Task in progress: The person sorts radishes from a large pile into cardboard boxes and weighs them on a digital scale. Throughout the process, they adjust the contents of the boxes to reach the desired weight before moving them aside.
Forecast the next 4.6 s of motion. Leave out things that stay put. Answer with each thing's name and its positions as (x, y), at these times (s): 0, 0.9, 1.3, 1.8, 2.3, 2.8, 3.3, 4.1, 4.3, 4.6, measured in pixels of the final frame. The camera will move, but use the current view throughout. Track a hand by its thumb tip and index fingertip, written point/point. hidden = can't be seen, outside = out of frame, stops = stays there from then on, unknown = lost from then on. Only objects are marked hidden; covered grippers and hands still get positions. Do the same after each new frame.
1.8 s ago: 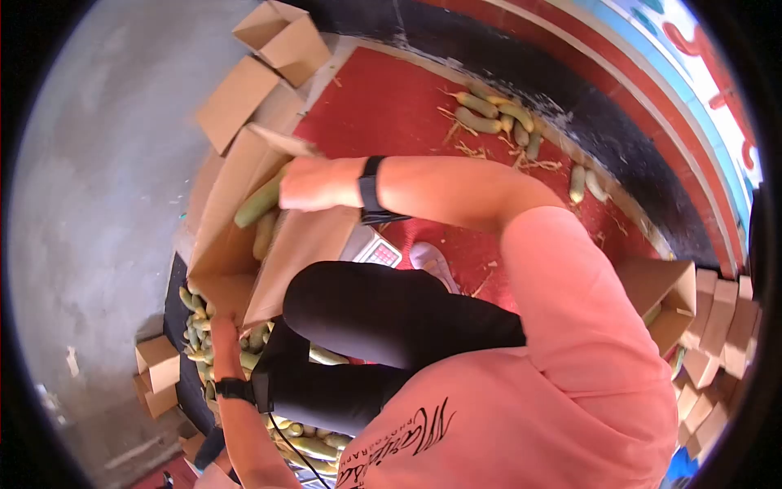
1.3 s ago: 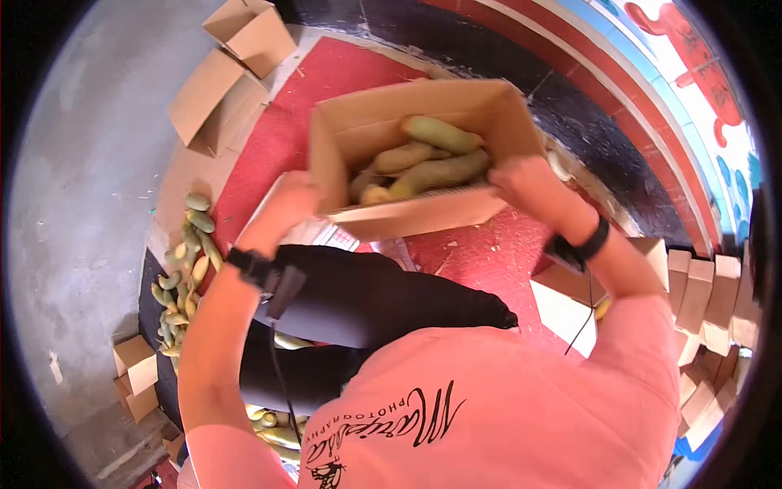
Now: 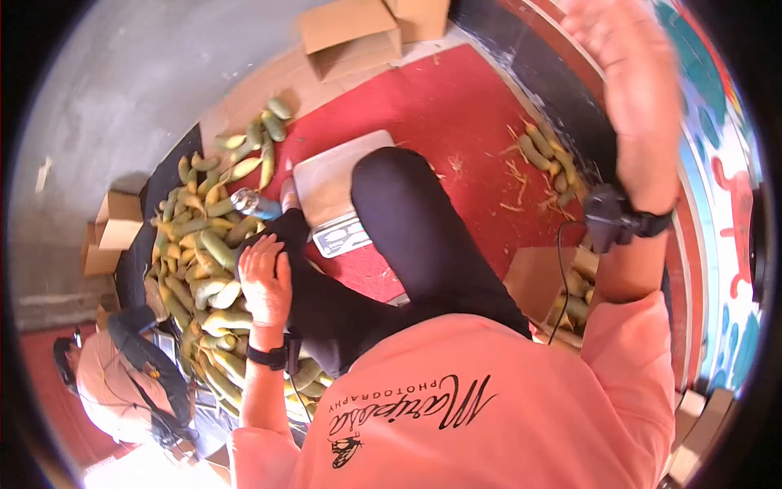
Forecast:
large open cardboard box: (349, 37) (349, 37) (349, 37) (349, 37) (349, 37) (349, 37) (349, 37) (327, 46) (322, 57) (312, 85)
left hand: (281, 256)/(279, 245) (283, 261)/(274, 254) (289, 255)/(279, 249) (287, 263)/(278, 258) (282, 269)/(272, 267) (295, 254)/(286, 247) (273, 197)/(270, 192) (261, 180)/(257, 178) (264, 170)/(259, 168) (261, 132)/(259, 134)
right hand: (607, 15)/(581, 9) (504, 238)/(504, 233) (498, 248)/(496, 243) (497, 267)/(494, 259) (485, 156)/(482, 147) (432, 49)/(434, 53) (382, 48)/(385, 39) (334, 7)/(328, 3) (324, 13)/(322, 8) (304, 37)/(303, 34)

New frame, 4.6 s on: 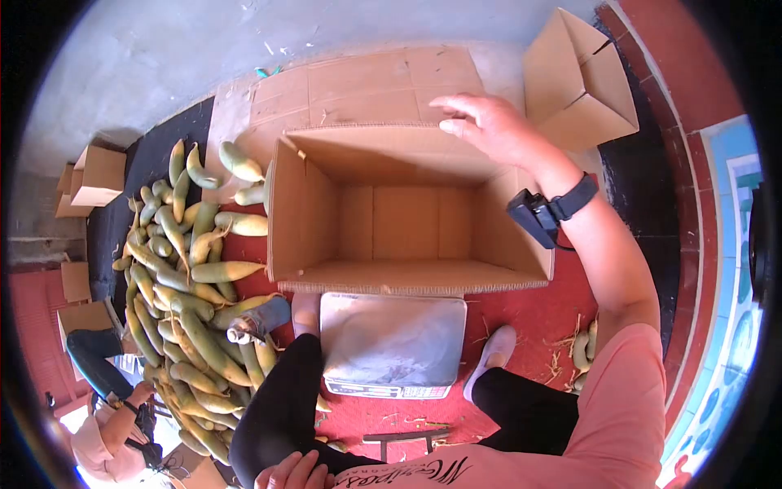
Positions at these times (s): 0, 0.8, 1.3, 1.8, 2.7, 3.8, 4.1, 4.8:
large open cardboard box: (407, 210) (412, 225) (412, 225) (412, 225) (412, 225) (409, 234) (434, 314) (395, 420)
small open cardboard box: (578, 83) (590, 104) (596, 231) (583, 358) (582, 417) stops
left hand: (327, 473)/(320, 464) (329, 464)/(323, 454) outside outside (269, 470)/(261, 466) (293, 479)/(295, 478) (289, 474)/(290, 472) (262, 473)/(254, 469)
right hand: (448, 124)/(444, 104) (592, 159)/(591, 158) (610, 313)/(612, 310) (598, 421)/(601, 418) outside/(544, 481) (480, 341)/(485, 319) (513, 447)/(526, 443) outside

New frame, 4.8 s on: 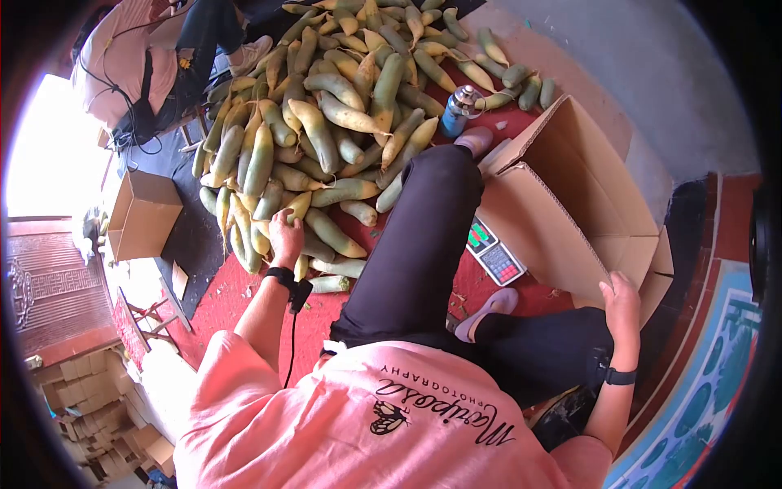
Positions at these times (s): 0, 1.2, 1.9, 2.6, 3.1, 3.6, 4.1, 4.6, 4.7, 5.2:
green and yellow radish: (274, 230) (455, 144) (597, 219) hidden hidden hidden hidden hidden hidden hidden
thick green and yellow radish: (259, 159) (259, 159) (259, 159) (259, 159) (259, 159) (265, 152) (285, 176) (375, 155) (427, 183) (615, 225)
left hand: (297, 220)/(291, 211) (412, 258)/(414, 205) (330, 195)/(329, 194) (294, 232)/(287, 221) (269, 192)/(255, 175) (272, 184)/(247, 172) (281, 175)/(290, 181) (326, 196)/(349, 171) (373, 226)/(383, 183) (413, 200)/(434, 185)
right hand: (607, 284)/(611, 276) (593, 295)/(618, 260) (604, 236)/(617, 225) (590, 281)/(597, 258) (590, 248)/(599, 240) (593, 246)/(601, 241) (589, 256)/(597, 248) (595, 260)/(609, 242) (604, 276)/(639, 242) (620, 268)/(656, 230)

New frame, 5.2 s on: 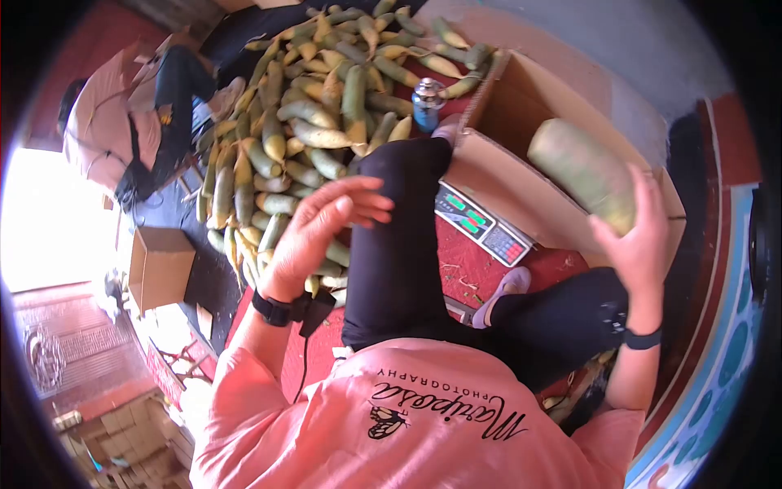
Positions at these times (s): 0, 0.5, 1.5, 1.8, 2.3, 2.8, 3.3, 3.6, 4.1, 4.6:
long green and yellow radish: hidden hidden (269, 222) (246, 233) (334, 165) (596, 144) hidden hidden hidden hidden
green and yellow radish: hidden hidden hidden hidden hidden hidden hidden (311, 243) (249, 254) (410, 199)
left hand: (348, 199)/(378, 181) (280, 251)/(270, 246) (282, 232)/(271, 222) (258, 235)/(233, 223) (222, 184)/(219, 145) (282, 173)/(287, 158) (289, 261)/(275, 249) (305, 247)/(293, 225) (235, 250)/(222, 244) (292, 205)/(300, 159)
right hand: (603, 218)/(632, 165) (603, 179)/(602, 153) (572, 195)/(577, 188) (563, 189)/(570, 185) (545, 266)/(590, 194) (614, 192)/(628, 167) (604, 178)/(604, 157) (604, 233)/(606, 216) (569, 217)/(571, 198) (494, 250)/(480, 186)

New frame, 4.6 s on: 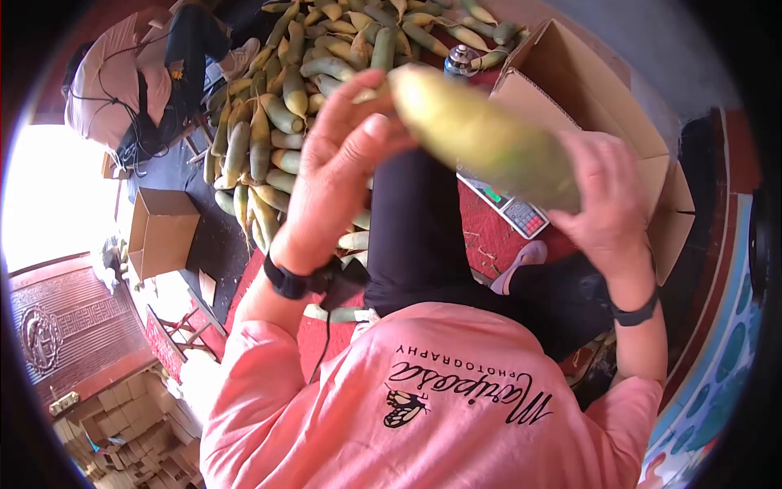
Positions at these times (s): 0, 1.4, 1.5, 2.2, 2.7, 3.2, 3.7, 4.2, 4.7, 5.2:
green and yellow radish: hidden (331, 117) (429, 112) hidden hidden hidden hidden hidden hidden hidden
pale curved radish: (349, 92) (349, 92) (349, 92) (349, 92) (349, 92) (344, 90) (316, 98) (310, 217) (294, 230) hidden
left hand: (378, 117)/(380, 77) (344, 153)/(333, 131) (409, 174)/(404, 125) (361, 156)/(355, 147) (351, 176)/(348, 156) (368, 112)/(361, 81) (306, 95)/(302, 90) (277, 226)/(277, 222) (292, 238)/(290, 234) (306, 235)/(315, 236)
right hand: (560, 198)/(566, 127) (590, 156)/(593, 114) (551, 169)/(535, 131) (623, 131)/(627, 107) (651, 221)/(659, 202) (658, 230)/(669, 216) (659, 231)/(667, 221) (662, 235)/(668, 224) (659, 244)/(664, 235) (654, 234)/(658, 227)

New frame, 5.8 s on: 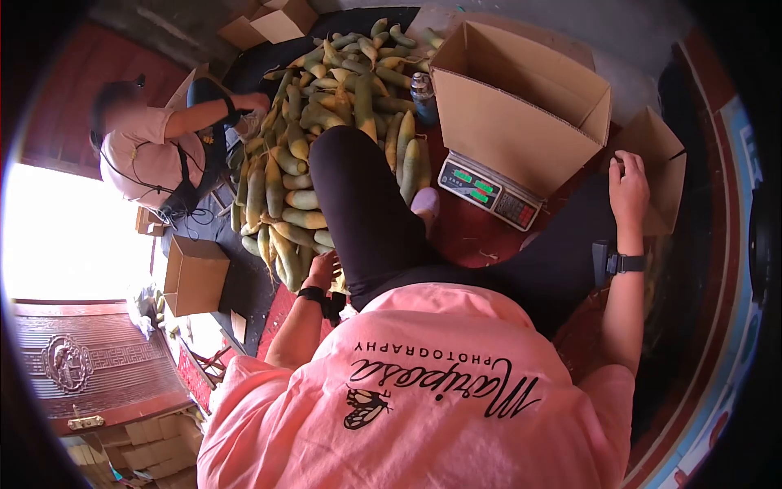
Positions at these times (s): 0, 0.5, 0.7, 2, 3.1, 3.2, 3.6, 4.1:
long green radish with yellow tip: (364, 104) (364, 104) (364, 104) (364, 104) (386, 96) (388, 96) (380, 92) (443, 33)
left hand: (334, 253)/(342, 254) (325, 250)/(333, 250) (332, 241)/(338, 236) (354, 131)/(350, 135) (376, 121)/(367, 121) (381, 121)/(371, 113) (375, 106)/(374, 115) (401, 41)/(402, 43)

